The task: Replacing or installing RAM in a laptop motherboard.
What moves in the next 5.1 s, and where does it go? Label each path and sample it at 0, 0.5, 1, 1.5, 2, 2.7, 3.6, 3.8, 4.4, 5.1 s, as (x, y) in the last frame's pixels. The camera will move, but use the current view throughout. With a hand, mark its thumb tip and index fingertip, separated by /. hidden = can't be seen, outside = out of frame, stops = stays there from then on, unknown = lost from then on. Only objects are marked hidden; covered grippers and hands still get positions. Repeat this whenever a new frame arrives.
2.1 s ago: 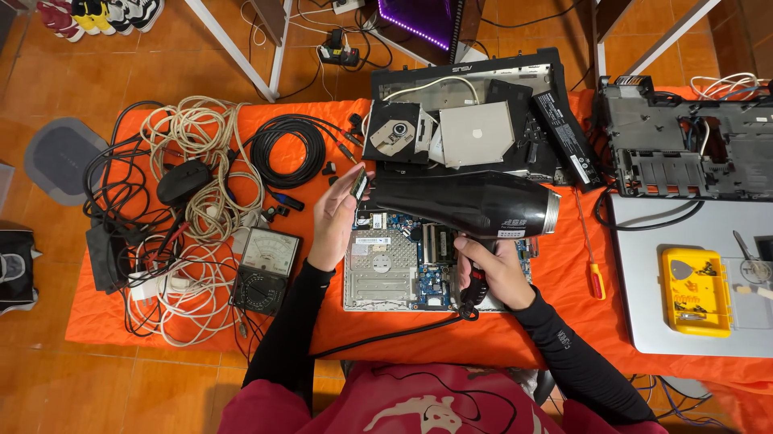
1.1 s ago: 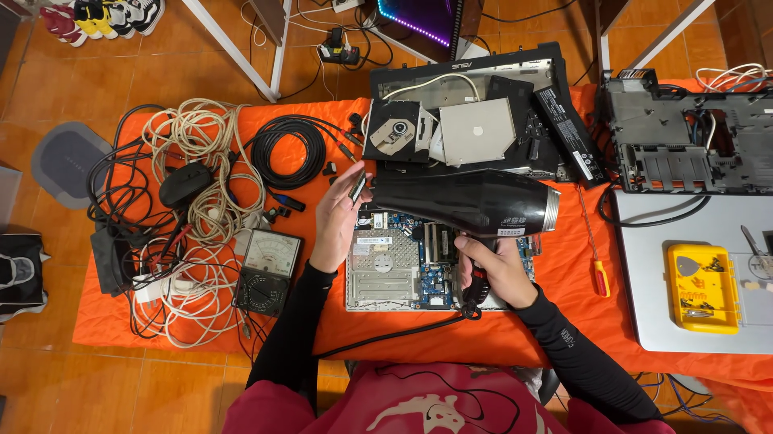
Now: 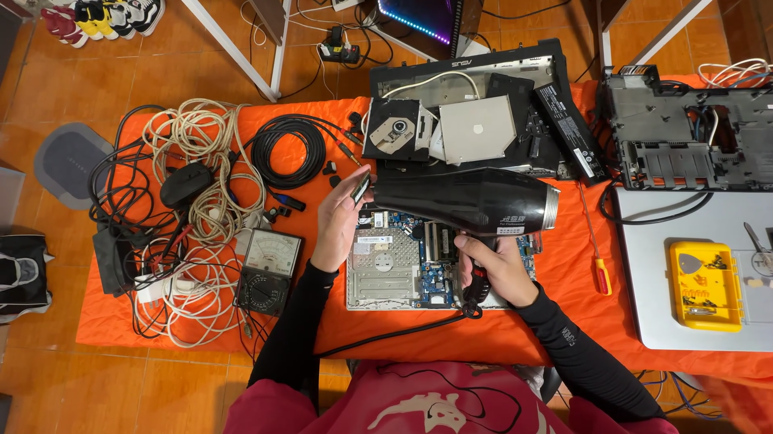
green laptop RAM stick: (360, 188) (358, 188) (358, 186) (358, 188) (356, 181) (352, 182) (356, 181) (359, 182) (354, 178) (344, 183)
left hand: (350, 199)/(367, 169) (344, 198)/(364, 169) (348, 201)/(360, 169) (348, 203)/(364, 171) (354, 196)/(353, 161) (333, 191)/(356, 165) (340, 190)/(357, 162) (348, 192)/(356, 161) (348, 194)/(350, 163) (322, 188)/(344, 172)

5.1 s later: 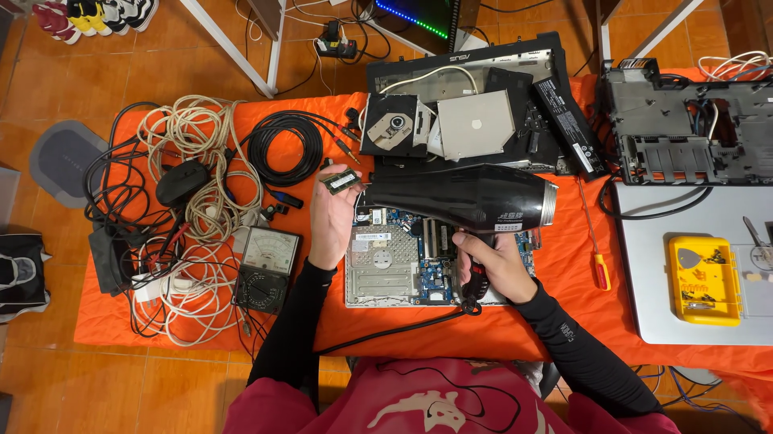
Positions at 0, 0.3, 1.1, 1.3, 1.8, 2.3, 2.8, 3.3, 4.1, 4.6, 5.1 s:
left hand: (320, 186)/(342, 170) (325, 188)/(344, 161) (336, 190)/(355, 162) (335, 190)/(353, 161) (339, 194)/(354, 162) (341, 193)/(354, 161) (340, 193)/(356, 162) stops

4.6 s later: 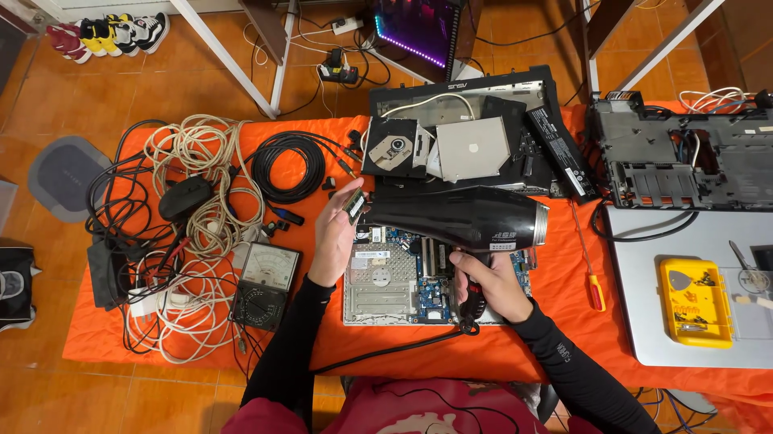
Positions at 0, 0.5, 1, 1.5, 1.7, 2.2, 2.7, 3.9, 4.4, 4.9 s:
left hand: (345, 213)/(360, 182) (347, 212)/(362, 182) (347, 215)/(361, 184) (347, 217)/(362, 185) (347, 217)/(361, 186) (346, 217)/(361, 186) (346, 218)/(362, 186) (349, 220)/(364, 189) (351, 221)/(363, 189) (362, 226)/(352, 185)

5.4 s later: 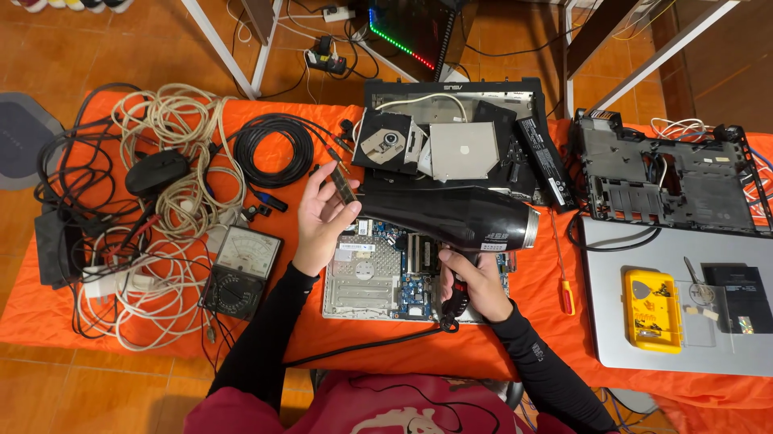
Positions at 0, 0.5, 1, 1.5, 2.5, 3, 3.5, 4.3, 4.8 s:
left hand: (356, 209)/(337, 165) (355, 203)/(326, 162) (362, 209)/(351, 182) (360, 212)/(345, 181) (320, 193)/(338, 177) (313, 185)/(336, 174) (340, 198)/(330, 169) (341, 201)/(335, 167) (341, 203)/(339, 169)

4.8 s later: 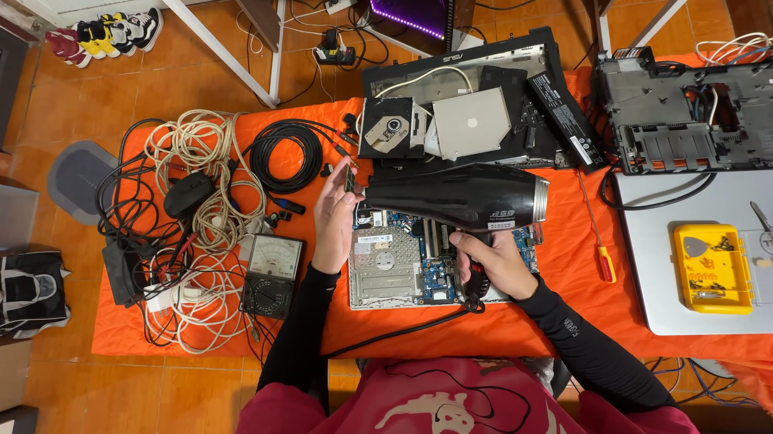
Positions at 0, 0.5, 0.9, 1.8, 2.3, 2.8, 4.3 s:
left hand: (351, 195)/(346, 160) (353, 198)/(348, 163) (360, 201)/(348, 162) (351, 201)/(354, 168) (351, 202)/(353, 168) (352, 202)/(357, 168) (359, 205)/(359, 170)

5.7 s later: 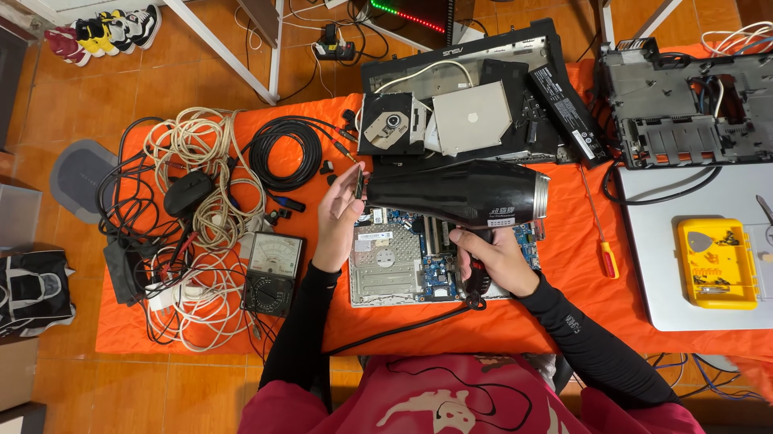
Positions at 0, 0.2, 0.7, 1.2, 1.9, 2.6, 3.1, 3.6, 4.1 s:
green laptop RAM stick: (359, 184) (359, 185) (354, 180) (345, 180) (343, 174) (337, 174) (335, 173) (341, 176) (358, 191)
left hand: (362, 202)/(359, 166) (362, 201)/(357, 165) (362, 202)/(352, 162) (360, 195)/(332, 158) (357, 190)/(324, 154) (330, 181)/(328, 163) (318, 185)/(336, 165) (357, 191)/(328, 164) (366, 199)/(358, 181)

